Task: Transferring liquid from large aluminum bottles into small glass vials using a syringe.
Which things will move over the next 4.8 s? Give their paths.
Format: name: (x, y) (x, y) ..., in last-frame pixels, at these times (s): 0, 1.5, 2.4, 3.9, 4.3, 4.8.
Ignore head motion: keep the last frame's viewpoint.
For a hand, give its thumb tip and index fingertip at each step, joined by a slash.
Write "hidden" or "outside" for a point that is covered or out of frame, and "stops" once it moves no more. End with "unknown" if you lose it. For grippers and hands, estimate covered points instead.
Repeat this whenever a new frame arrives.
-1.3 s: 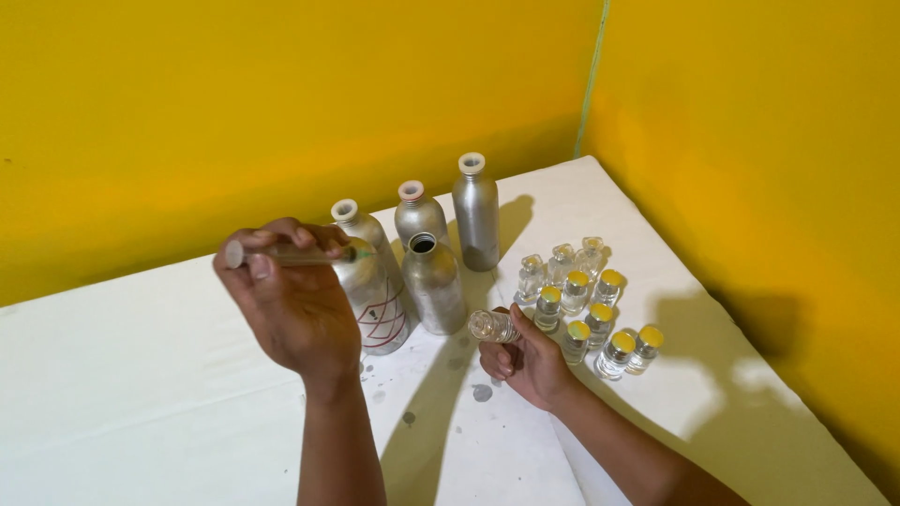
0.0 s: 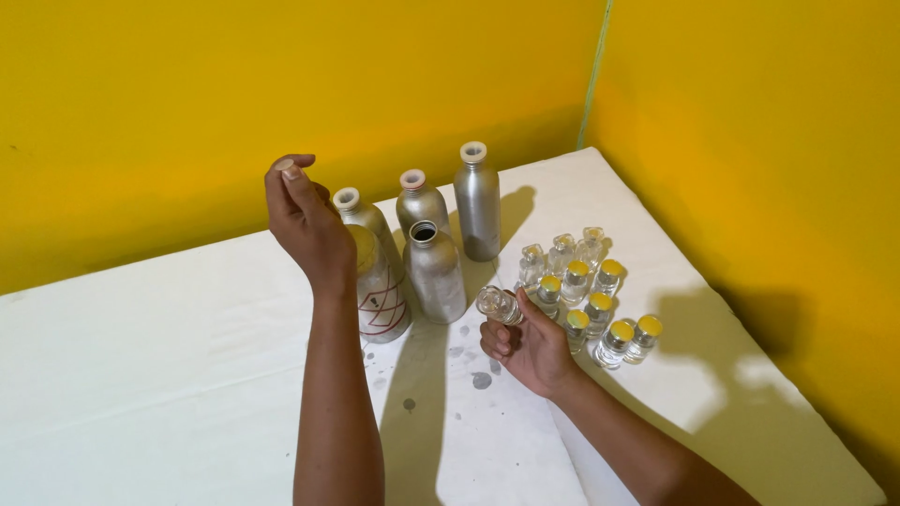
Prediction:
plastic syringe with green needle hub: (312, 194) (257, 205) (336, 313) (394, 289) stops
small uncapped clear glass vial: (501, 305) (495, 302) (494, 306) (467, 332) stops
left hand: (282, 170)/(309, 160) (186, 188)/(230, 179) (219, 336)/(328, 337) (337, 256)/(388, 300) (342, 247)/(388, 294) (332, 249)/(382, 295)
right hand: (525, 288)/(506, 311) (521, 295)/(494, 295) (518, 301)/(485, 297) (454, 349)/(450, 325) (463, 341)/(455, 320) (463, 344)/(450, 314)

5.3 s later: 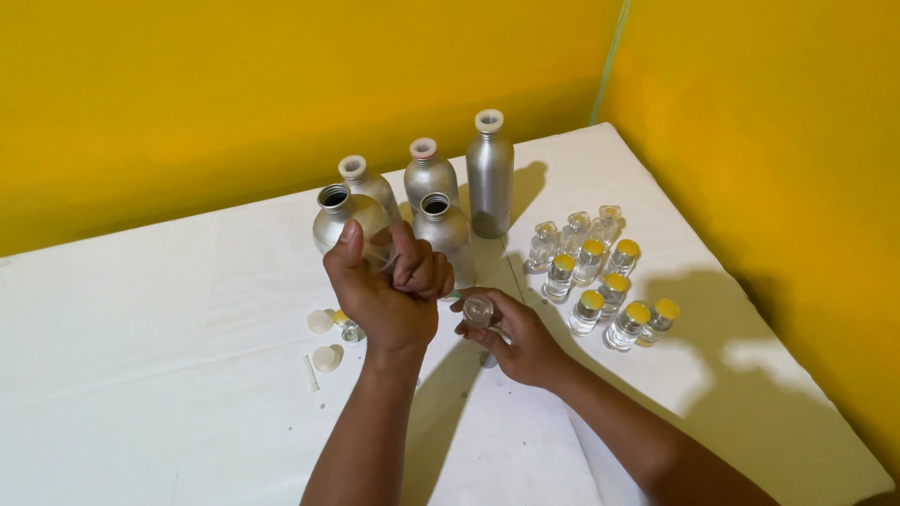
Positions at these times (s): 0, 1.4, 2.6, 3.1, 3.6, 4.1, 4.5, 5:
left hand: (338, 226)/(390, 279) (349, 225)/(393, 276) (344, 221)/(388, 273) (348, 226)/(394, 275) (364, 229)/(400, 277) (354, 227)/(390, 276) (357, 230)/(390, 277) (364, 230)/(395, 278)

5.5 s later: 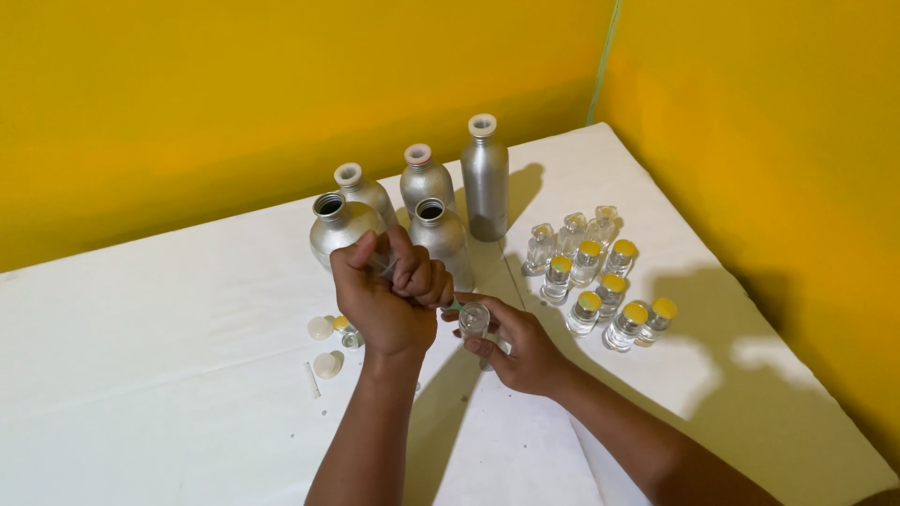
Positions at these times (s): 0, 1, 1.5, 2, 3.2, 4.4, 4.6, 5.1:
plastic syringe with green needle hub: (405, 275) (388, 162) (416, 193) (418, 197) (418, 190) (416, 184) (414, 184) (377, 178)
small uncapped clear glass vial: (475, 322) (477, 319) (481, 311) (482, 309) (498, 290) (494, 291) stops
left hand: (359, 235)/(389, 280) (358, 142)/(373, 126) (398, 167)/(420, 168) (402, 174)/(418, 182) (401, 161)/(419, 147) (403, 153)/(409, 125) (403, 153)/(411, 126) (342, 162)/(370, 152)
right hand: (464, 342)/(457, 314) (463, 341)/(467, 306) (465, 332)/(471, 298) (468, 329)/(471, 295) (480, 307)/(490, 273) (479, 309)/(487, 273) stops

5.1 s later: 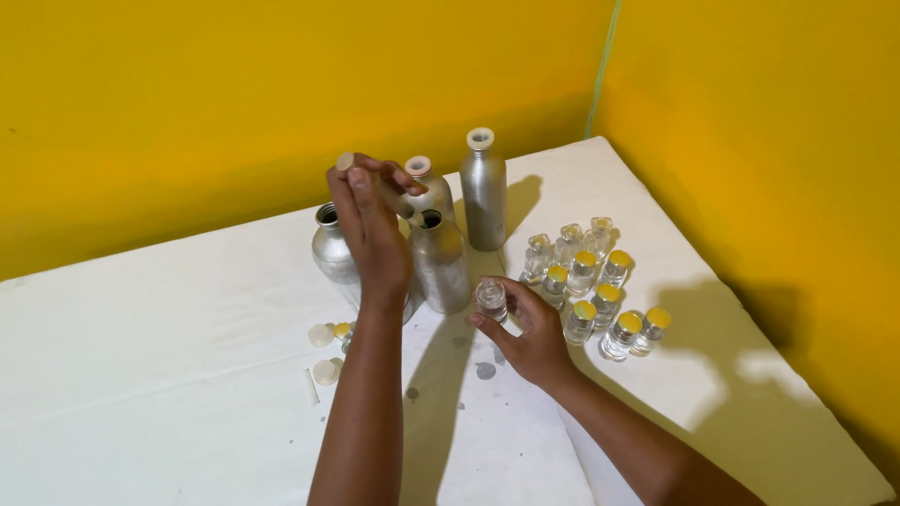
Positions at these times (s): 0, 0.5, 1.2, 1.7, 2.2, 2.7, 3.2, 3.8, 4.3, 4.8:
plastic syringe with green needle hub: (381, 188) (321, 266) (394, 291) (397, 288) (395, 281) (396, 288) (393, 289) (384, 293) (389, 289) (385, 301)
small uncapped clear glass vial: (491, 299) (491, 304) (486, 312) (484, 315) stops
left hand: (348, 173)/(374, 164) (229, 307)/(305, 231) (310, 275)/(387, 306) (324, 264)/(392, 301) (318, 255)/(392, 294) (326, 259)/(387, 299) (323, 261)/(385, 303) (307, 272)/(378, 307) (303, 271)/(389, 283) (301, 284)/(378, 307)
right hand: (474, 322)/(486, 281) (473, 325)/(481, 286) (468, 331)/(477, 291) (467, 333)/(474, 294) (461, 349)/(486, 307) (464, 340)/(479, 289) (469, 340)/(475, 301) stops

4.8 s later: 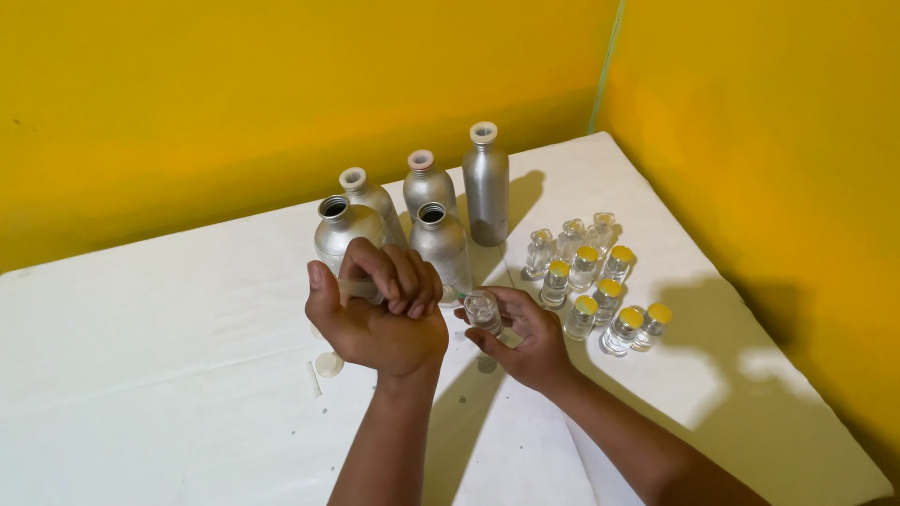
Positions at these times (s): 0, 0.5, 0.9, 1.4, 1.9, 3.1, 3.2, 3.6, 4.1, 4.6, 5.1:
left hand: (300, 272)/(378, 297) (299, 279)/(366, 311) (285, 271)/(353, 306) (288, 263)/(353, 300) (294, 258)/(357, 301) (290, 249)/(347, 292) (300, 249)/(350, 295) (305, 251)/(362, 301) (325, 257)/(382, 307) (322, 257)/(380, 307) (306, 260)/(370, 309)
right hand: (468, 335)/(481, 291) (467, 332)/(484, 290) (465, 333)/(484, 290) (467, 333)/(485, 291) (466, 336)/(483, 294) (465, 337)/(483, 297) (467, 336)/(483, 296) (490, 348)/(465, 318) (457, 358)/(474, 309) (520, 286)/(497, 340) (510, 286)/(489, 330)

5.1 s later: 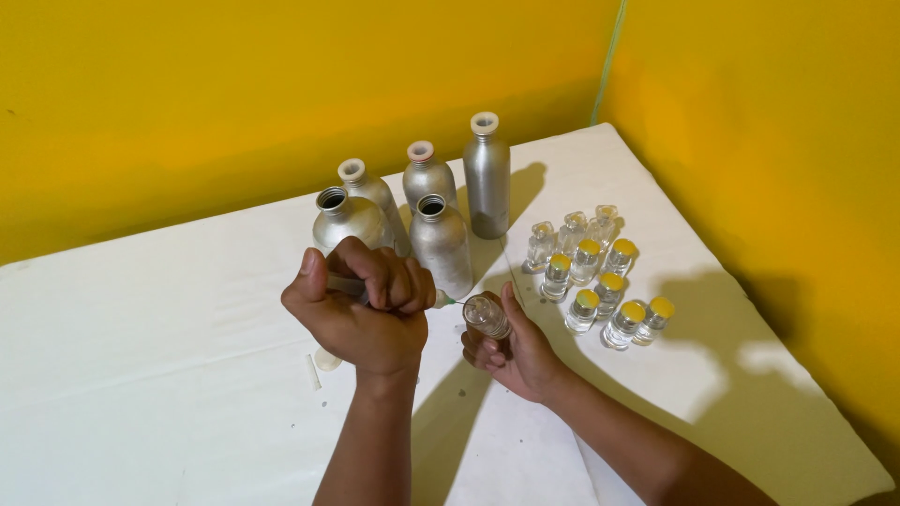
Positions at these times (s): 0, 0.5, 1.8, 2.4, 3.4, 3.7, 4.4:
left hand: (301, 253)/(367, 304) (285, 256)/(352, 303) (283, 253)/(348, 304) (285, 253)/(352, 307) (288, 253)/(349, 307) (286, 254)/(347, 307) (287, 261)/(352, 309)
right hand: (512, 279)/(489, 324) (506, 289)/(478, 308) (489, 325)/(477, 294) (486, 327)/(477, 297) (491, 312)/(470, 298) (485, 326)/(476, 297) (486, 325)/(475, 298)

